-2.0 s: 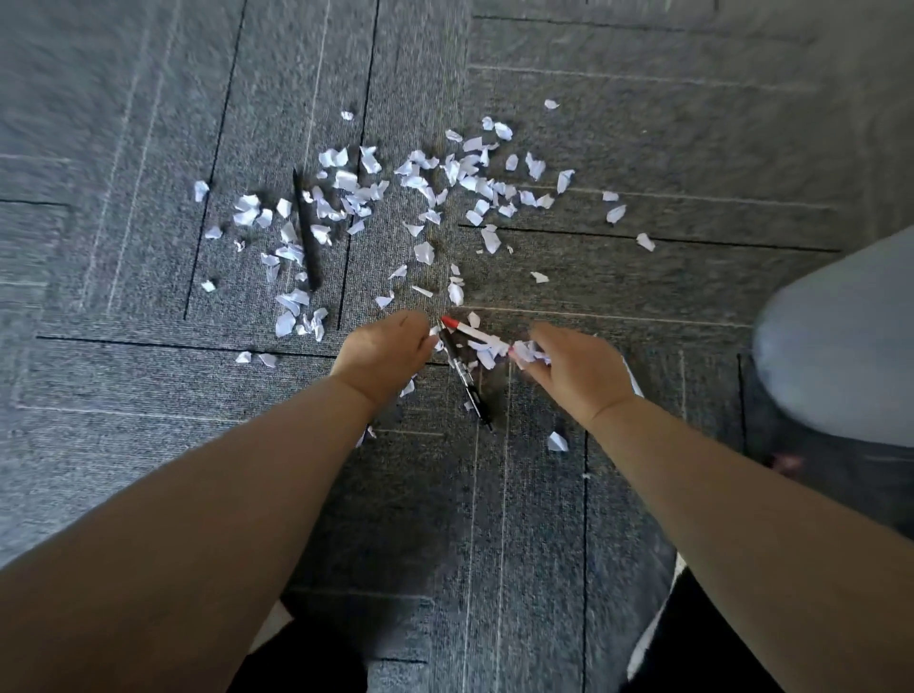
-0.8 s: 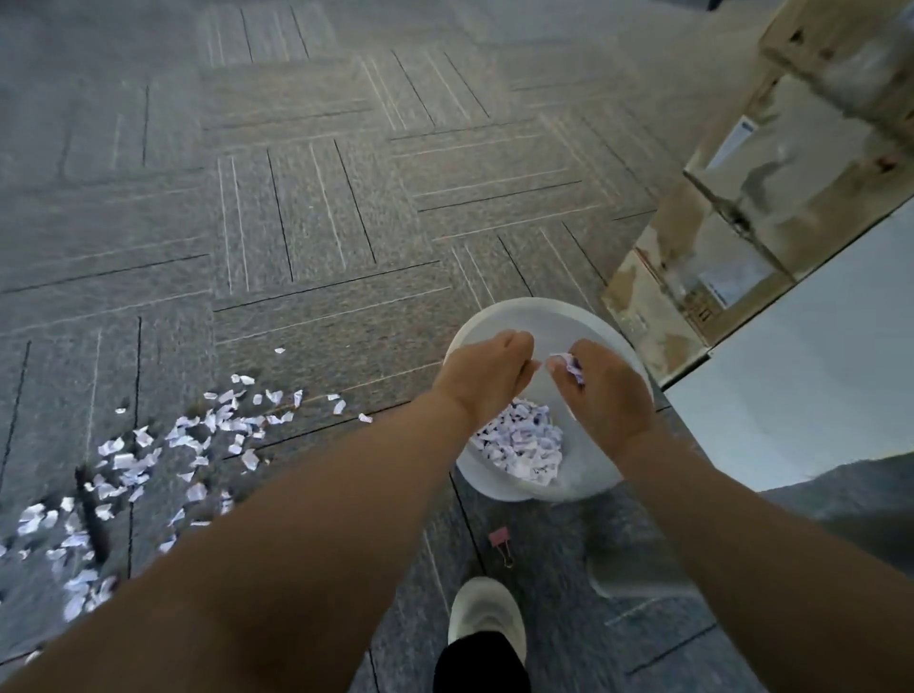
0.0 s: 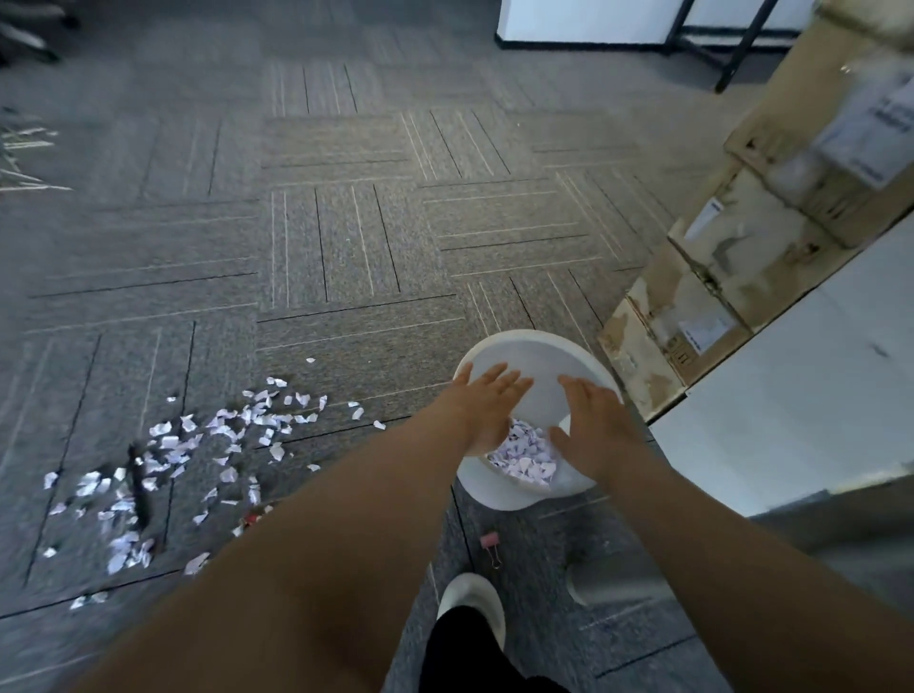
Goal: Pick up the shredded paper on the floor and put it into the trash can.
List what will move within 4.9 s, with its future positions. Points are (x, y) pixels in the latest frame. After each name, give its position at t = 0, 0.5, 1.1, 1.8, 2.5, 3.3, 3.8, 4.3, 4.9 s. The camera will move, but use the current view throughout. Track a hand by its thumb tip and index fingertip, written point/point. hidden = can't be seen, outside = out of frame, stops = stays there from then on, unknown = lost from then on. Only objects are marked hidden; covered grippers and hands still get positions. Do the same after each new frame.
shredded white paper scraps: (228, 429) (228, 429) (228, 429) (228, 429) (216, 438) (272, 473) (285, 474) (276, 483) (288, 487)
left hand: (510, 413)/(530, 368) (289, 452)/(288, 383) (164, 483)/(152, 438) (225, 420)/(203, 387) (222, 464)/(219, 433) (238, 508)/(216, 463) (250, 479)/(235, 442) (240, 490)/(219, 436) (251, 486)/(246, 469)
right hand: (546, 423)/(562, 371) (405, 426)/(418, 369) (259, 444)/(263, 401) (294, 390)/(308, 360) (251, 454)/(247, 448) (316, 451)/(321, 426) (298, 437)/(310, 409) (256, 460)/(252, 433) (265, 490)/(274, 473)

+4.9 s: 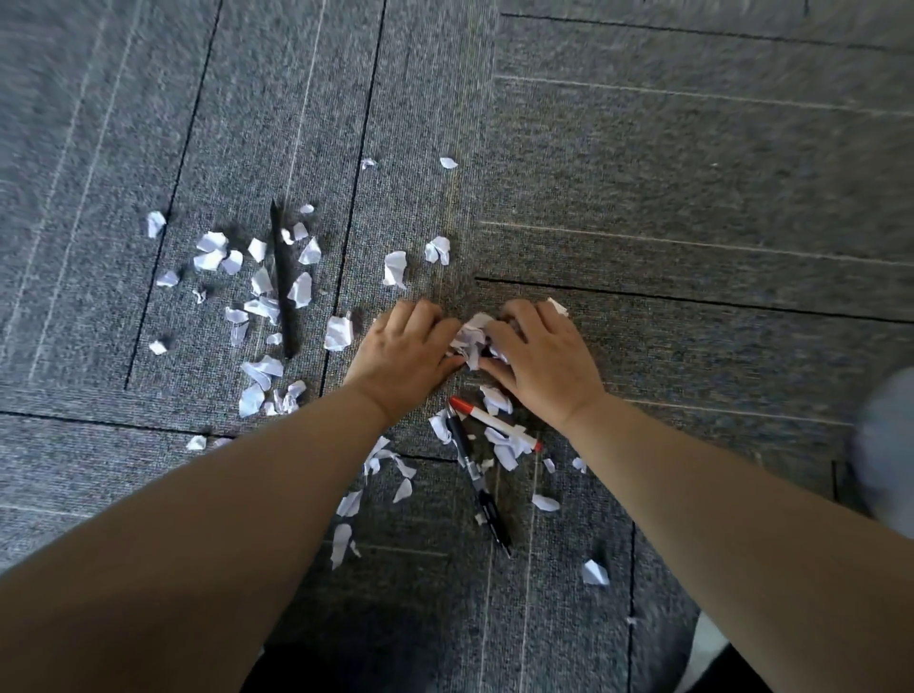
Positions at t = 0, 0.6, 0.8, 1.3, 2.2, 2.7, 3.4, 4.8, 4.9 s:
shredded white paper scraps: (474, 339) (576, 270) (786, 213) (264, 312) stops
black click pen: (478, 481) (478, 481) (478, 481) (478, 481) (478, 481) (478, 481) (480, 476) (680, 403) (684, 404)
left hand: (465, 348)/(453, 310) (721, 231)/(652, 225) outside outside outside (323, 616)/(297, 504) (419, 495)/(413, 420) (463, 421)/(495, 382) (461, 430)/(503, 384)
right hand: (484, 360)/(499, 334) (822, 302)/(858, 313) unknown

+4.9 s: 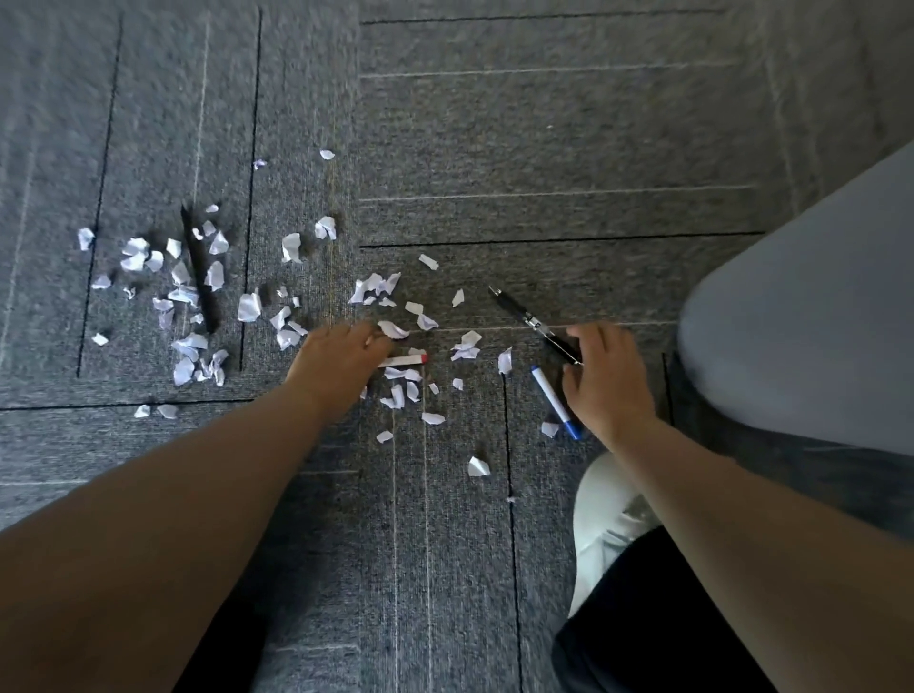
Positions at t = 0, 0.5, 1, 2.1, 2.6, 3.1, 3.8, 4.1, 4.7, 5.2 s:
shredded white paper scraps: (183, 293) (183, 293) (183, 293) (183, 293) (415, 372) (395, 352) (393, 356) (369, 365) (361, 368) (361, 391)
white marker with red cap: (403, 360) (535, 319) (560, 225) stops
black click pen: (537, 324) (566, 349) (536, 325) stops
left hand: (357, 370)/(389, 329) (480, 315)/(529, 282) (444, 378)/(443, 322) (332, 462)/(306, 402) (312, 449)/(290, 389) (299, 442)/(275, 379) (321, 357)/(299, 296) (313, 460)/(308, 380) (321, 389)/(292, 316) (328, 444)/(322, 386)
right hand: (572, 366)/(573, 331) (606, 342)/(611, 306) (546, 386)/(549, 364) (419, 458)/(464, 405) (430, 380)/(487, 335) (381, 357)/(415, 301) (368, 312)/(382, 258) (359, 399)/(370, 341) (348, 434)/(351, 329) (367, 406)/(362, 377)

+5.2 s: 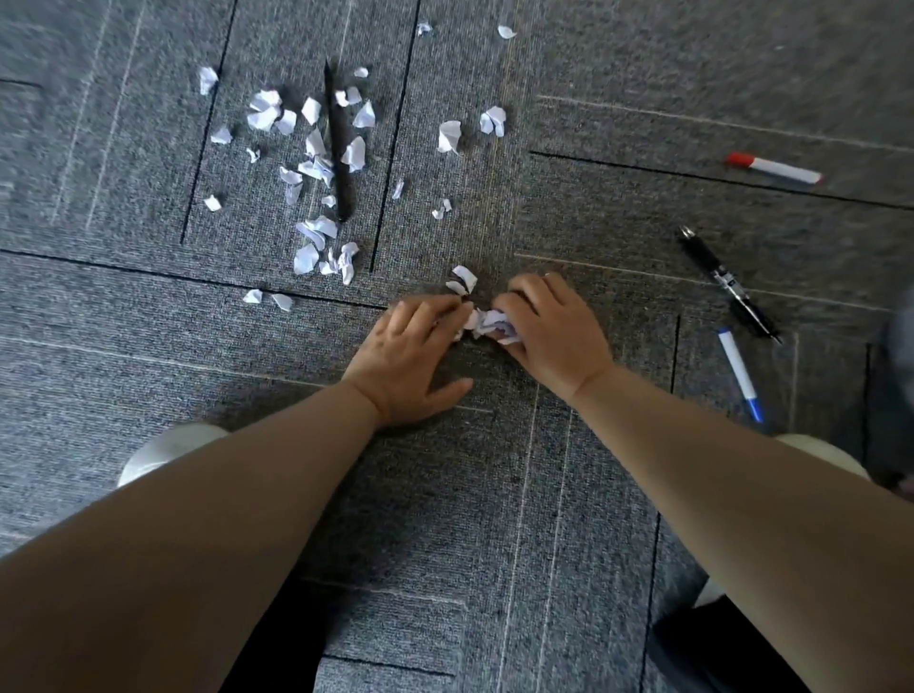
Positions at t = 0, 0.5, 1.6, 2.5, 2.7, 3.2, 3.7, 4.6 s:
shredded white paper scraps: (488, 324) (541, 292) hidden hidden hidden (316, 190) stops
left hand: (470, 374)/(456, 308) (506, 291)/(498, 204) unknown
right hand: (502, 341)/(506, 306) (550, 313)/(557, 297) unknown

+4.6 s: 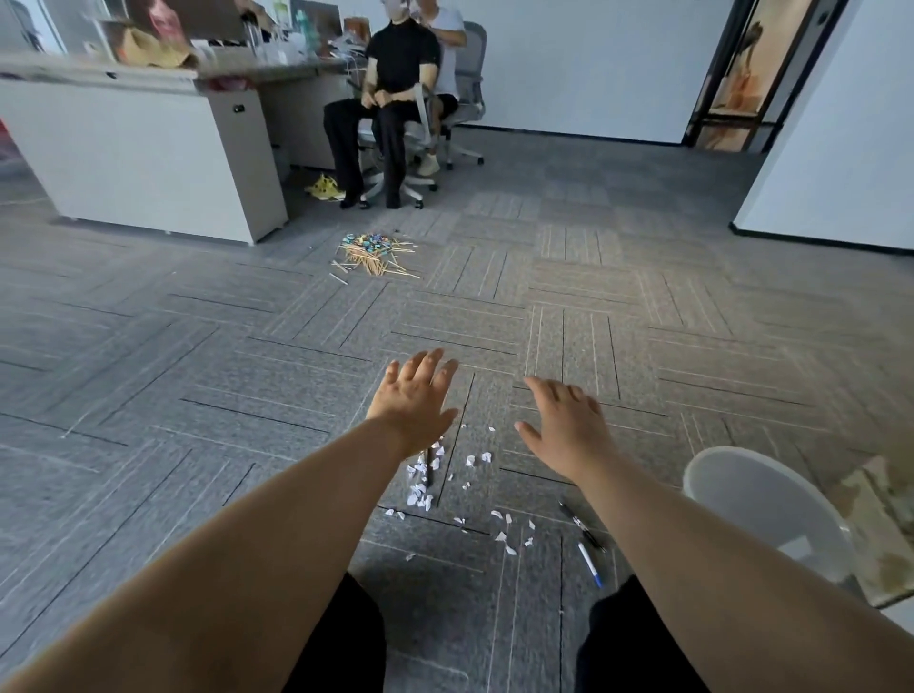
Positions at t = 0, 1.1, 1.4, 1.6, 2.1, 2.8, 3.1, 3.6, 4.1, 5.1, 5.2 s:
shredded white paper scraps: (421, 481) (421, 481) (421, 481) (421, 481) (421, 481) (424, 464) (422, 465) (422, 465) (417, 473) (423, 495) (423, 502)
left hand: (458, 403)/(451, 349) (455, 407)/(446, 366) (438, 396)/(431, 365) (432, 394)/(426, 368) (426, 439)/(423, 426) (422, 464)/(421, 451) (423, 458)/(415, 442) (408, 453)/(398, 436) (410, 464)/(407, 456) (418, 489)/(421, 482) (412, 498)/(413, 498)
right hand: (515, 419)/(528, 370) (514, 409)/(524, 371) (499, 400)/(507, 370) (491, 398)/(500, 374) (468, 431)/(466, 414) (470, 458)/(470, 449) (473, 446)/(480, 434) (448, 445)/(444, 427) (449, 474)/(446, 472) (443, 503)/(440, 489) (447, 515)/(445, 507)

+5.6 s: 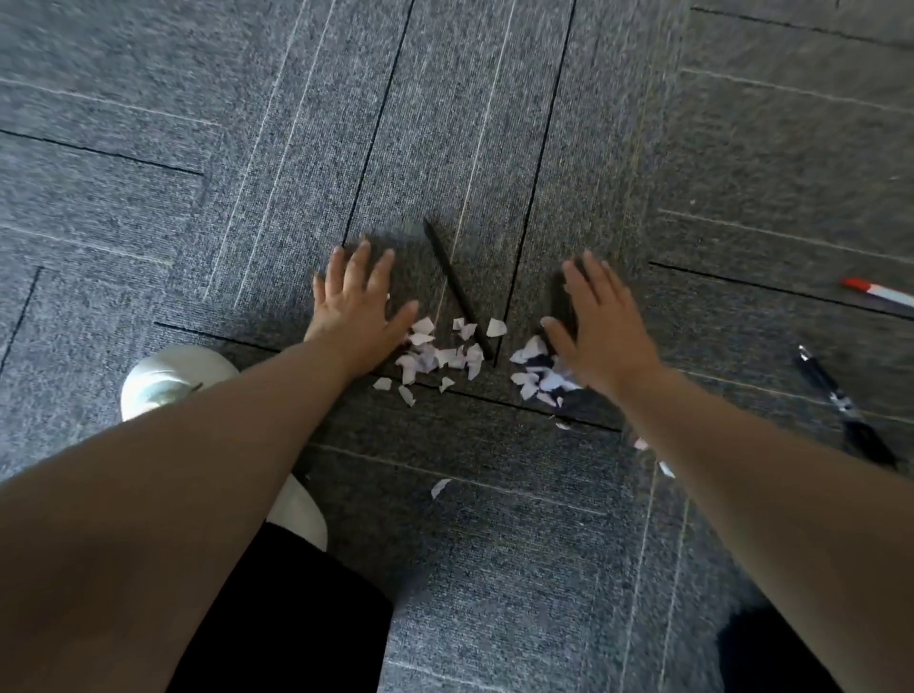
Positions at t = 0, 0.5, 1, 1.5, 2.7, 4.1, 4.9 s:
shredded white paper scraps: (436, 354) (440, 387) (532, 398) (495, 397) outside outside (575, 409)
left hand: (414, 303)/(389, 245) (454, 435)/(437, 337) (493, 411)/(489, 319) (487, 394)/(470, 391) outside (481, 351)/(453, 284) (467, 397)/(452, 383)
right hand: (546, 315)/(566, 258) (559, 420)/(611, 347) (499, 431)/(560, 333) (560, 416)/(569, 406) outside (580, 421)/(580, 371) (603, 404)/(604, 374)

